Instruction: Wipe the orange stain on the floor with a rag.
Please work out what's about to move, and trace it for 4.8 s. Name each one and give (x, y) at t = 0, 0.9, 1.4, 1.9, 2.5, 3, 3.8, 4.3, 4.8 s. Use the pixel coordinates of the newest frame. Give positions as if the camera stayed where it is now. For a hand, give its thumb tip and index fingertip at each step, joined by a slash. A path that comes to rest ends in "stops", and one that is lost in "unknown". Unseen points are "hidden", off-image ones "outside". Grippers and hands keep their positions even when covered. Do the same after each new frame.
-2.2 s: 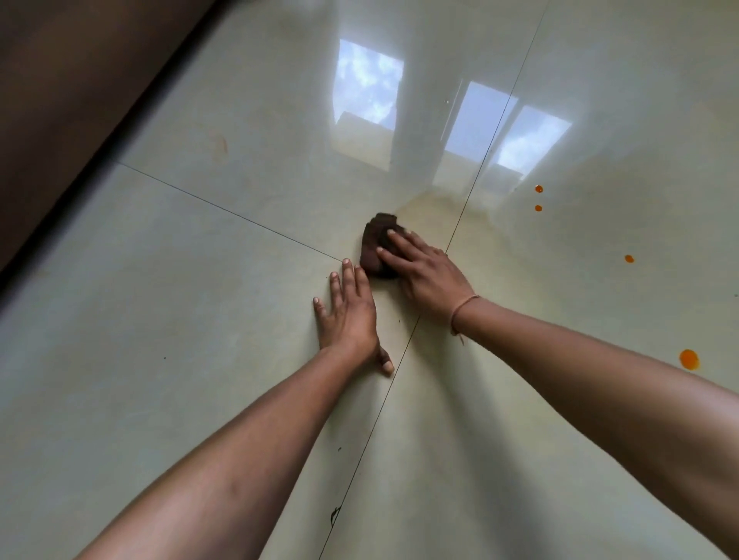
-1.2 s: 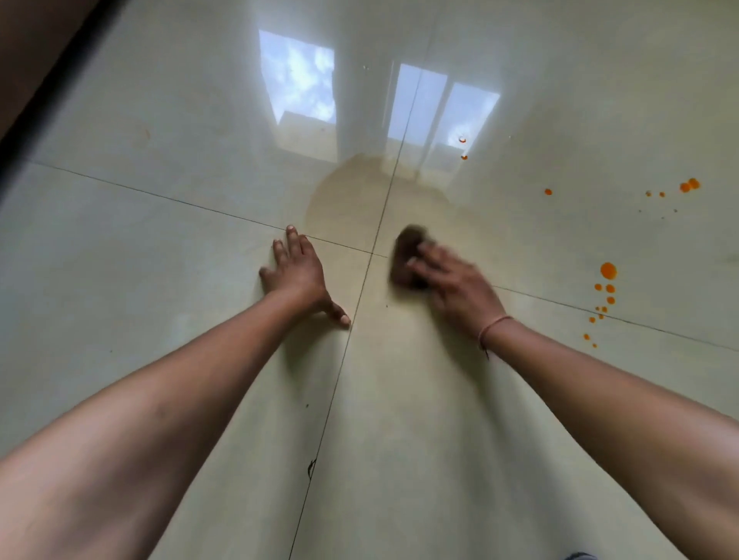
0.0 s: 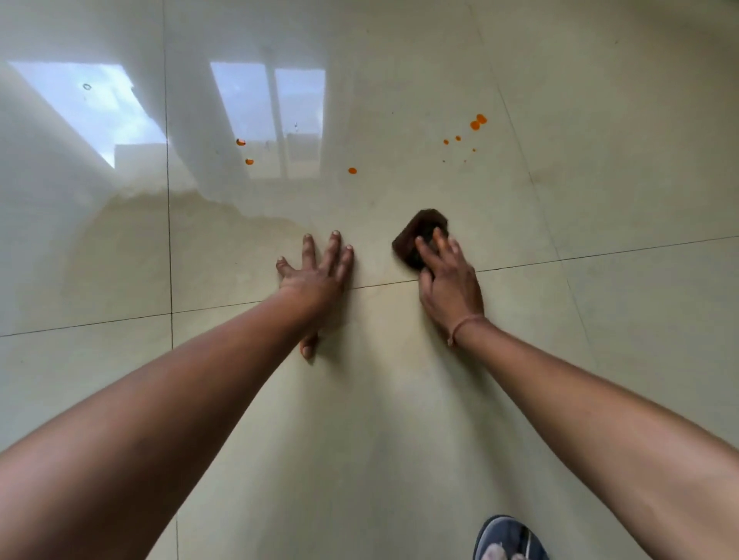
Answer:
brown striped rag: (420, 238) (378, 262) (392, 212) (356, 270) (352, 175) (331, 138) (233, 149) (273, 136) (306, 291)
left hand: (310, 356)/(342, 244) (308, 349)/(344, 244) (315, 357)/(344, 239) (316, 348)/(285, 246) (329, 296)/(282, 203) (287, 270)/(229, 189) (249, 263)/(179, 184) (249, 263)/(181, 185) (239, 250)/(190, 182)
right hand: (427, 272)/(418, 241) (399, 298)/(379, 270) (408, 236)/(392, 210) (389, 290)/(360, 274) (366, 206)/(350, 181) (340, 170)/(330, 150) (267, 165)/(243, 153) (291, 169)/(278, 146) (346, 304)/(310, 291)

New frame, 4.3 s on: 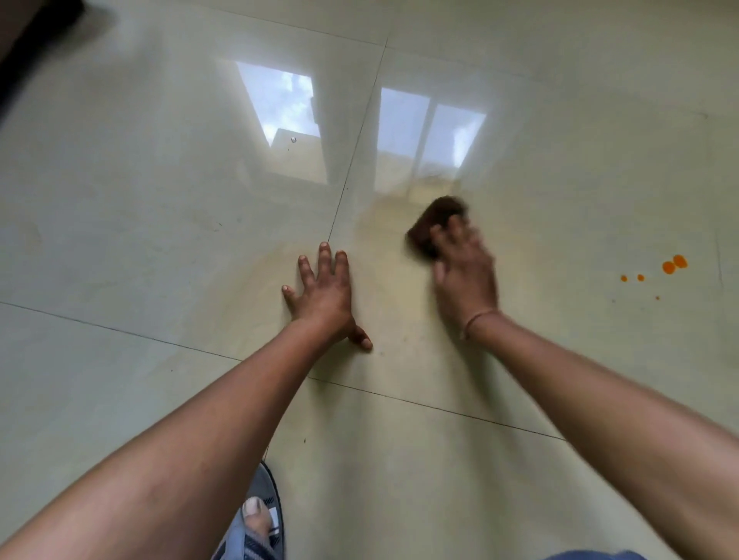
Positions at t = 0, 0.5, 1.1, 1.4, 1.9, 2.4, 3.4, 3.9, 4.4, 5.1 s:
brown striped rag: (435, 227) (414, 400) (585, 333) (679, 268) (595, 286) (681, 294) (723, 342) (518, 302) (460, 246) (376, 265)
left hand: (370, 347)/(337, 251) (365, 331)/(346, 251) (548, 334)/(566, 236) (551, 331)/(569, 229) (552, 325)/(571, 226) (550, 322)/(575, 227) (570, 356)/(597, 326) (483, 326)/(467, 270) (370, 336)/(344, 269) (304, 366)/(270, 288)
right hand: (441, 266)/(435, 235) (450, 432)/(418, 402) (594, 374)/(585, 334) (660, 296)/(668, 272) (600, 325)/(589, 292) (678, 327)/(684, 296) (710, 371)/(718, 343) (542, 339)/(522, 308) (472, 276)/(463, 247) (386, 302)/(377, 275)

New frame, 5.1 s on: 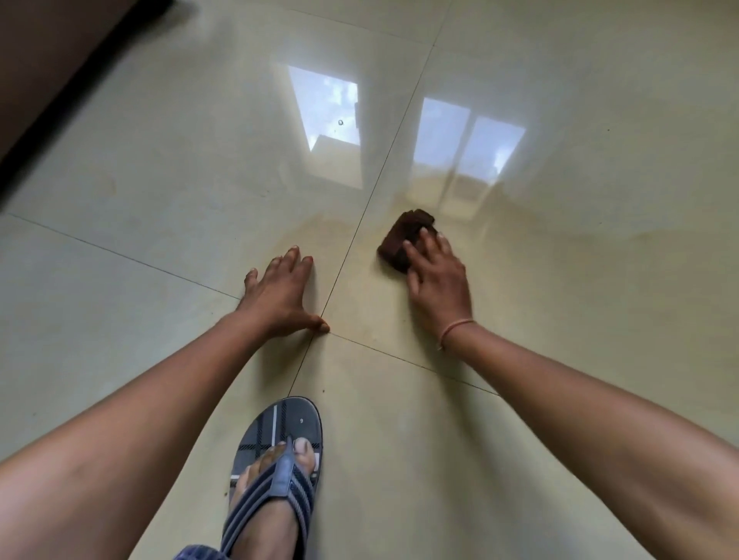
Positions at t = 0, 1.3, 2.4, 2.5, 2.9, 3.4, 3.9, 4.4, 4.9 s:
brown striped rag: (406, 239) (294, 391) (158, 408) (142, 504) (180, 359) (223, 293) (261, 392) (363, 333) outside
left hand: (329, 324)/(306, 251) (270, 447)/(231, 366) (102, 471)/(117, 420) (102, 476)/(119, 420) (182, 480)/(119, 387) (209, 471)/(137, 371) (224, 419)/(140, 351) (303, 428)/(289, 307) (325, 534)/(320, 464)
right hand: (413, 274)/(406, 250) (326, 420)/(303, 397) (187, 432)/(171, 415) (181, 506)/(156, 497) (210, 385)/(187, 364) (252, 317)/(232, 294) (292, 411)/(270, 393) (383, 366)/(369, 339) outside

